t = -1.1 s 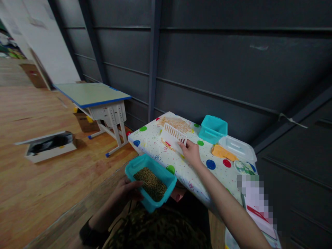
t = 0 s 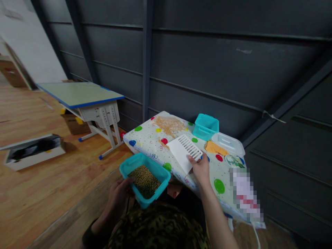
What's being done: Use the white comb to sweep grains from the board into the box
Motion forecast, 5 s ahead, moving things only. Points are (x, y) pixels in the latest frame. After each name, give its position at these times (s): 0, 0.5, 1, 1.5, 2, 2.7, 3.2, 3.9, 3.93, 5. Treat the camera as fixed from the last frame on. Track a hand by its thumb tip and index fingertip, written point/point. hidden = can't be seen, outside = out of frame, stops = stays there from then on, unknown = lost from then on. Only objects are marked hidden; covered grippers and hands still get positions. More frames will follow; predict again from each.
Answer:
white slotted plastic comb: (185, 151) (179, 154) (184, 158) (181, 162) (187, 157) (175, 157) (181, 151) (172, 153) (172, 153) (173, 146)
left hand: (135, 178)/(131, 187) (141, 180)/(136, 183) (143, 180)/(139, 186) (144, 181)/(140, 188) (144, 180)/(140, 188) (142, 179)/(137, 187) (141, 178)/(137, 187) (136, 175)/(133, 182) stops
right hand: (189, 155)/(194, 151) (183, 155)/(190, 148) (190, 160)/(201, 155) (186, 163)/(194, 157) (192, 159)/(199, 155) (181, 158)/(186, 153) (187, 153)/(193, 150) (178, 154)/(183, 148) (178, 154)/(182, 149) (179, 149)/(183, 146)

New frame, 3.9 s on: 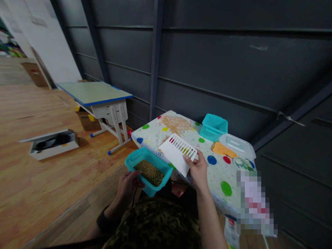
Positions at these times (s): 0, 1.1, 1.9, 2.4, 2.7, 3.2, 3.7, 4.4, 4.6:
white slotted plastic comb: (178, 152) (179, 146) (180, 159) (178, 160) (190, 151) (178, 136) (175, 141) (169, 150) (172, 145)
right hand: (184, 153)/(188, 149) (185, 148)/(189, 146) (185, 160)/(191, 158) (183, 162)/(189, 161) (194, 153)/(200, 154) (183, 139)/(188, 138) unknown

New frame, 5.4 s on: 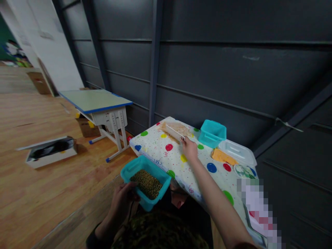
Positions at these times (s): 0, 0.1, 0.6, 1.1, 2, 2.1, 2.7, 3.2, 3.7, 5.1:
white slotted plastic comb: (174, 133) (175, 134) (169, 137) (169, 137) (172, 134) (172, 135) (169, 138) (173, 136) (184, 149) (176, 162)
left hand: (137, 181)/(135, 189) (136, 181)/(134, 190) (138, 184)/(134, 194) (140, 184)/(137, 195) (140, 184)/(137, 196) (140, 185)/(137, 196) (142, 185)/(137, 196) (140, 183)/(137, 194) (142, 182)/(137, 193) (141, 183)/(136, 191)
right hand: (183, 140)/(180, 139) (182, 140)/(180, 139) (178, 143)/(175, 141) (178, 144)/(175, 141) (179, 143)/(177, 141) (179, 143)/(177, 142) (176, 144)/(174, 146) (180, 141)/(179, 145) (190, 158)/(189, 159) (183, 170)/(180, 175)

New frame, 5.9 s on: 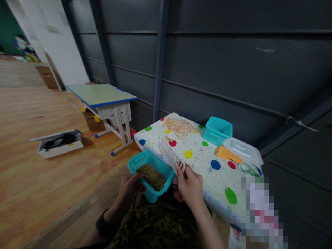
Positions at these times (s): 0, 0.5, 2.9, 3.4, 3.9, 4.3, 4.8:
white slotted plastic comb: (173, 155) (181, 140) (177, 164) (179, 162) (178, 160) (176, 162) (177, 153)
right hand: (179, 165)/(175, 167) (187, 148)/(185, 151) (183, 174)/(180, 177) (184, 171)/(181, 177) (184, 170)/(181, 175) (183, 171)/(181, 178) (184, 160)/(181, 168)

